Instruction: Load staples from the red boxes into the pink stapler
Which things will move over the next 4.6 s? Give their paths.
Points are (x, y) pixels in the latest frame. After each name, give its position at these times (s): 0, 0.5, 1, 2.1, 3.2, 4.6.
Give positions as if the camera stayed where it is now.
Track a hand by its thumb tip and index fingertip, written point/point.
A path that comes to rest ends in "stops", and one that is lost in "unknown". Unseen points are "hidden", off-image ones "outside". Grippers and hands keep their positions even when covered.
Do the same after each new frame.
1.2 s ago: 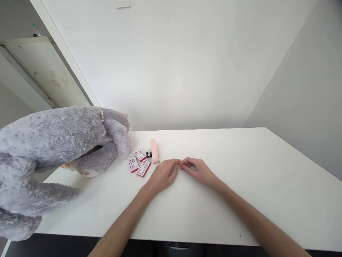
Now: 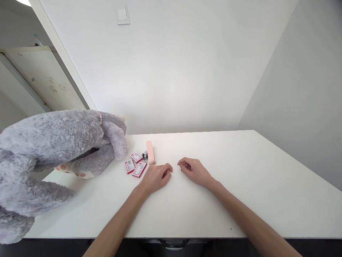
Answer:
left hand: (166, 172)/(171, 173) (167, 173)/(172, 174) (174, 181)/(178, 184) (170, 178)/(175, 180) (170, 178)/(174, 180) (157, 161)/(155, 151)

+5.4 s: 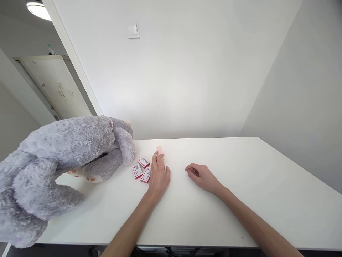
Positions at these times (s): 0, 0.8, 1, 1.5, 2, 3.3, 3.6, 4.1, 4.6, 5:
pink stapler: (161, 156) (164, 157) (164, 157) (173, 161) (180, 165) (182, 167) (183, 169) stops
left hand: (165, 168)/(165, 154) (167, 168)/(163, 156) (167, 168)/(164, 156) (174, 167)/(170, 160) (171, 169)/(172, 160) (175, 170)/(172, 160) (177, 172)/(178, 173) (186, 176)/(178, 178) (183, 173)/(180, 177) (184, 174)/(185, 177)

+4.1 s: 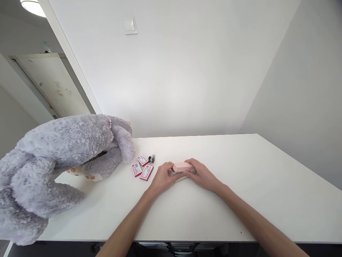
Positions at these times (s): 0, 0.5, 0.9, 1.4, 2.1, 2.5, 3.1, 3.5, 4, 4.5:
pink stapler: (183, 168) (183, 168) (184, 168) (184, 168) (184, 167) (185, 167) (189, 166) (186, 165) (185, 162) (184, 161)
left hand: (185, 173)/(177, 176) (182, 171)/(179, 175) (183, 171)/(184, 174) (184, 172)/(183, 178) (185, 173)/(185, 174) (187, 175)/(186, 175) (188, 180)/(184, 172) (180, 173)/(180, 168) (172, 166)/(175, 164) (171, 165)/(173, 161)
right hand: (186, 171)/(185, 167) (187, 169)/(186, 167) (187, 169)/(186, 167) (187, 169)/(187, 168) (187, 167)/(187, 167) (187, 164)/(185, 166) (192, 158)/(188, 158) (195, 154)/(195, 151) (196, 156)/(200, 151) (199, 157)/(198, 155)

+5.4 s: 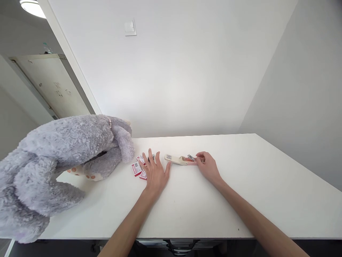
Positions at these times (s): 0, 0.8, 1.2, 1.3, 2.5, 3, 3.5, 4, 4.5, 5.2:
red and white staple box: (144, 174) (147, 169) (155, 159) (161, 156) (180, 163) (180, 163) (182, 158) stops
left hand: (169, 163)/(159, 153) (158, 169)/(159, 155) (158, 163)/(163, 152) (164, 162)/(169, 155) (180, 169)/(177, 162) (181, 169)/(178, 162) (176, 166)/(176, 159) stops
right hand: (198, 158)/(197, 157) (200, 155)/(200, 154) (201, 155)/(200, 154) (201, 154)/(200, 154) (188, 161)/(187, 160) (188, 161)/(185, 163) (191, 159)/(189, 159) (191, 158)/(189, 157) stops

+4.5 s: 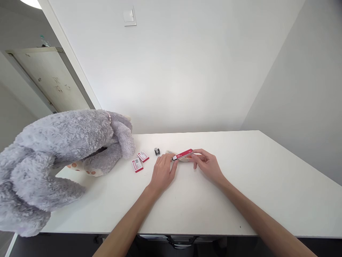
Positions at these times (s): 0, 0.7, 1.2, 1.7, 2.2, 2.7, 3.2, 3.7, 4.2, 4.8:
red and white staple box: (183, 154) (184, 153) (186, 153) (185, 156) (180, 162) (170, 154) (155, 157) (154, 155) (153, 158) (150, 162)
left hand: (176, 162)/(176, 158) (176, 162)/(178, 157) (178, 163)/(177, 163) (180, 164)/(180, 163) (180, 165)/(180, 157) (168, 156)/(168, 149) (154, 154)/(154, 149) (156, 155)/(157, 150) (155, 159)/(155, 150) (165, 159)/(170, 153)
right hand: (193, 155)/(190, 154) (194, 153)/(191, 153) (194, 153)/(194, 150) (190, 158)/(185, 155) (187, 162)/(183, 162) (187, 162)/(184, 160) (187, 163)/(185, 161) (188, 166)/(184, 165) (186, 170)/(183, 170) (184, 176)/(175, 172)

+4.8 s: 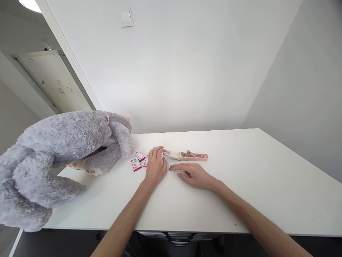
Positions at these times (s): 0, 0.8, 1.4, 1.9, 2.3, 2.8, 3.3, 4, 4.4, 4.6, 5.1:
pink stapler: (185, 156) (185, 156) (185, 156) (185, 156) (185, 156) (181, 157) (182, 155) (183, 156) (184, 156) (182, 158) (179, 160)
strip of staples: (170, 169) (178, 166) (181, 166) (179, 163) (180, 162) (184, 154) (191, 150) (192, 151) (192, 151) (191, 152) (186, 156)
left hand: (163, 158)/(167, 152) (172, 162)/(175, 159) (181, 169)/(182, 169) (177, 162)/(177, 164) (178, 162)/(178, 164) (170, 163)/(171, 155) (171, 164)/(170, 154) (172, 165)/(171, 156) (172, 164)/(173, 157) (171, 162)/(172, 157) (165, 159)/(168, 154)
right hand: (181, 175)/(172, 171) (180, 166)/(181, 165) (182, 164)/(183, 164) (181, 167)/(182, 162) (182, 164)/(181, 162) (188, 156)/(187, 156) (195, 152)/(194, 152) (194, 152)/(194, 153) (195, 152)/(195, 153) (193, 153)/(193, 154) (190, 157)/(190, 159)

